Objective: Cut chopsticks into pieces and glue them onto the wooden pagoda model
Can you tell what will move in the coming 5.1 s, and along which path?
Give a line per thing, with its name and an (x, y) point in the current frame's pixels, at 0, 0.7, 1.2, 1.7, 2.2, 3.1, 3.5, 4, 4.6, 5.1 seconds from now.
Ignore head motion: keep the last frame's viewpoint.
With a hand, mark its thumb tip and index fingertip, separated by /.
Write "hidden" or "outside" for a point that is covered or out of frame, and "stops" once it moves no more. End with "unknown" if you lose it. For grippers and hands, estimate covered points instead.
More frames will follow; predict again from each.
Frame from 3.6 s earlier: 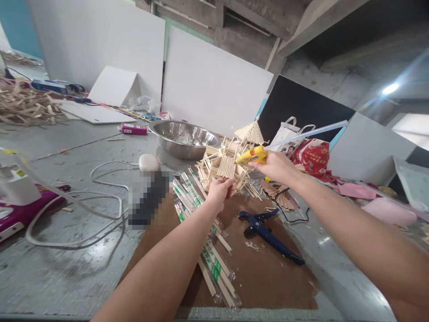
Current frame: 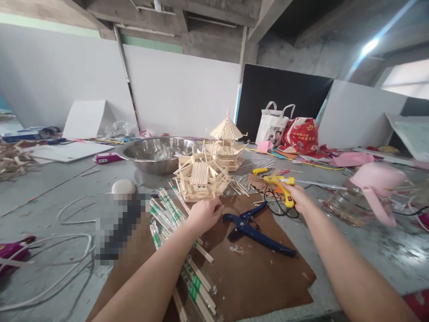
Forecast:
short wooden chopstick piece: (221, 207) (229, 212) (234, 219) (235, 221) (232, 204) (213, 183) (210, 179) stops
left hand: (221, 208)/(220, 211) (227, 213)/(227, 214) (238, 222)/(237, 224) (236, 223)/(237, 225) (231, 211)/(234, 208) (214, 187)/(216, 198) (211, 185)/(212, 194) (211, 185)/(212, 194) (211, 185)/(212, 193) (212, 188)/(211, 193)

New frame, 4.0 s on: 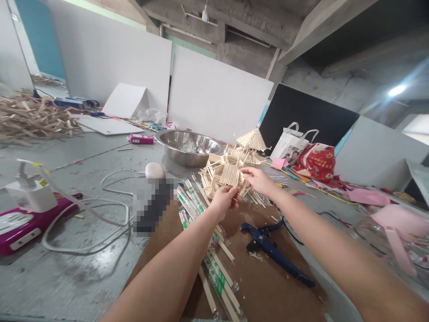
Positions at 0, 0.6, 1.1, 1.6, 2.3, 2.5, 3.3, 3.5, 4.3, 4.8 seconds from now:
short wooden chopstick piece: (238, 179) (238, 179) (238, 179) (238, 179) (238, 179) (238, 179) (237, 180) (240, 183) (264, 210) (261, 209)
left hand: (239, 184)/(237, 193) (239, 184)/(237, 192) (239, 188)/(237, 192) (239, 188)/(236, 192) (238, 189)/(237, 191) (238, 188)/(237, 191) (236, 187)/(235, 191) (240, 190)/(239, 194) (262, 213)/(255, 217) (268, 213)/(265, 218)
right hand: (244, 175)/(238, 172) (244, 176)/(236, 173) (245, 175)/(237, 172) (245, 175)/(236, 172) (244, 174)/(237, 172) (246, 173)/(241, 168) (276, 205)/(270, 204) (275, 208)/(269, 206) (270, 212)/(266, 210) (264, 217)/(261, 222)

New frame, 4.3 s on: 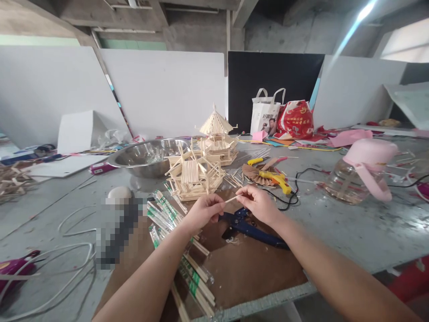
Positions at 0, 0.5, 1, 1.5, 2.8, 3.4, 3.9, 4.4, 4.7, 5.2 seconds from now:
dark blue cutting pliers: (246, 227) (246, 227) (246, 227) (244, 213) (241, 196) stops
short wooden chopstick piece: (231, 199) (227, 199) (217, 196) (215, 187) (225, 198) stops
left hand: (227, 204)/(224, 210) (231, 203)/(233, 207) (221, 194)/(219, 201) (219, 192)/(217, 197) (225, 203)/(231, 199) (226, 202)/(230, 202) (225, 201)/(229, 200) (225, 202)/(229, 199) (225, 202)/(227, 201) (225, 202)/(229, 203)
right hand: (237, 199)/(235, 197) (230, 207)/(231, 211) (244, 231)/(237, 197) (252, 225)/(241, 206) (244, 206)/(238, 192) (243, 206)/(240, 196) (241, 206)/(240, 197) (241, 204)/(241, 198) (241, 205)/(241, 199) (239, 207)/(237, 193)

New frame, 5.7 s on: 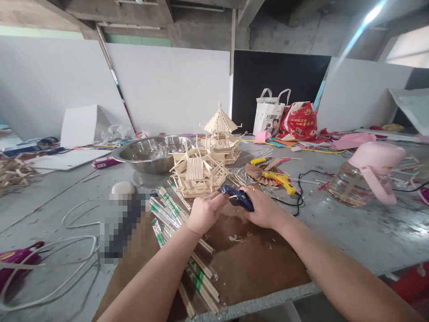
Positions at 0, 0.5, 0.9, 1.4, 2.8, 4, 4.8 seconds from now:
left hand: (225, 200)/(228, 199) (225, 201)/(225, 202) (232, 204)/(232, 215) (230, 204)/(233, 211) (225, 197)/(225, 204) (230, 203)/(237, 195) (231, 202)/(236, 200)
right hand: (244, 208)/(237, 194) (247, 210)/(236, 194) (247, 209)/(238, 192) (247, 207)/(240, 193) (253, 199)/(246, 181) (246, 206)/(241, 192) (247, 206)/(243, 196)

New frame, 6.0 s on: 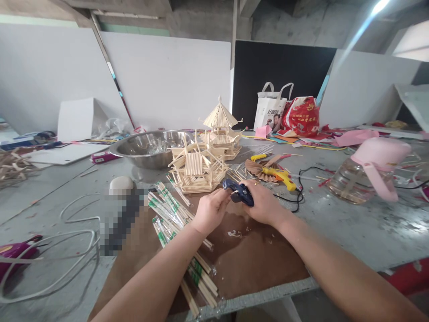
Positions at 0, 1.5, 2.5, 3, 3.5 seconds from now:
short wooden chopstick piece: (230, 192) (229, 197) (227, 193) (225, 192) (219, 182)
left hand: (228, 197)/(233, 194) (236, 200)/(235, 209) (232, 196)/(236, 201) (231, 193)/(234, 200) (223, 185)/(225, 188)
right hand: (243, 202)/(238, 187) (243, 206)/(241, 195) (244, 201)/(244, 194) (243, 199)/(245, 193) (242, 196)/(248, 185)

